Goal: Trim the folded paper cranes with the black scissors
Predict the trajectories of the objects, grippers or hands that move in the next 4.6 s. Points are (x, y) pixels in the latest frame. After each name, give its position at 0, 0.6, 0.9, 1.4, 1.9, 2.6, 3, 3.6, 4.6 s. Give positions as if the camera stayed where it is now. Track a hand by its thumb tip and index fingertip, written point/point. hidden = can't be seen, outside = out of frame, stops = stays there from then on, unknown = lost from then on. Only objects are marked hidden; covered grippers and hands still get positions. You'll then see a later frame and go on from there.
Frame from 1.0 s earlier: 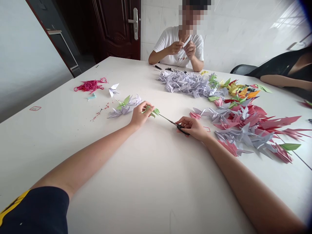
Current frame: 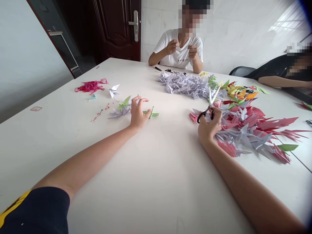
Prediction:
black scissors: (210, 108) (207, 109) (204, 112) (197, 111) (180, 117) (175, 122) (173, 122) (177, 118) (178, 121)
green paper crane: (152, 114) (152, 114) (152, 114) (152, 114) (155, 118) (138, 108) stops
pink paper crane: (194, 118) (194, 118) (190, 119) (181, 120) (166, 125) (161, 123) (161, 127) (161, 122) (153, 114)
pale lavender paper crane: (196, 112) (196, 112) (194, 113) (189, 118) (174, 122) (169, 125) (167, 130) (167, 126) (158, 112)
left hand: (149, 110)/(148, 102) (149, 111)/(149, 104) (148, 111)/(149, 105) (149, 110)/(151, 107) (164, 121)/(164, 111) (169, 126)/(169, 109) (169, 132)/(171, 124) (167, 126)/(169, 120) (156, 114)/(157, 112)
right hand: (202, 113)/(209, 109) (200, 113)/(206, 111) (197, 113)/(204, 112) (191, 114)/(197, 112) (175, 127)/(179, 117) (173, 131)/(174, 122) (173, 132)/(172, 125) (176, 126)/(175, 119) (179, 127)/(176, 119)

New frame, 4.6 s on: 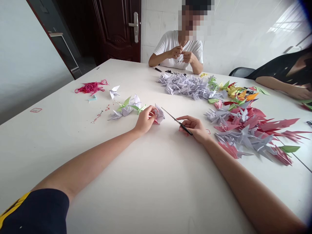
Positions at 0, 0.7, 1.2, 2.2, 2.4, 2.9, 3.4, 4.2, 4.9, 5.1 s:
black scissors: (179, 122) (177, 128) (176, 128) (176, 128) (176, 128) (176, 127) (176, 127) stops
pale lavender paper crane: (159, 114) (157, 114) (159, 116) (159, 116) (160, 117) (160, 117) (161, 117) (164, 118) (168, 121) (168, 121)
right hand: (180, 128)/(177, 120) (180, 133)/(178, 128) (178, 132)/(176, 129) stops

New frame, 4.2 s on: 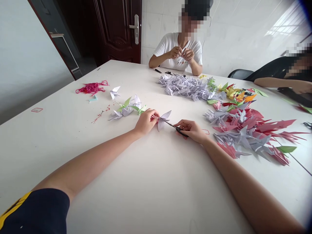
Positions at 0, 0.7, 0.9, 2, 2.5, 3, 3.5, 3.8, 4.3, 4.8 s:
pink paper crane: (155, 118) (152, 112) (153, 112) (151, 112) (151, 115) (152, 114) (154, 114) (154, 115) (154, 114) (154, 112)
left hand: (157, 118)/(159, 119) (155, 114)/(155, 111) (156, 116)/(156, 109) (154, 116)/(154, 105) (153, 114)/(154, 108) (151, 116)/(155, 107) (155, 119)/(156, 109) (155, 117)/(155, 114) (156, 116)/(158, 115) (154, 116)/(158, 113)

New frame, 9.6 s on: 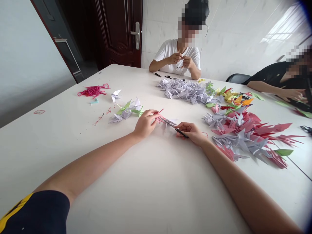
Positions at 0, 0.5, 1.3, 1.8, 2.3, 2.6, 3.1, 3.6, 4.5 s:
left hand: (155, 119)/(162, 116) (158, 120)/(163, 117) (153, 120)/(155, 120) (152, 119)/(155, 121) (152, 119)/(155, 122) (153, 119)/(156, 122) (152, 119)/(155, 120) stops

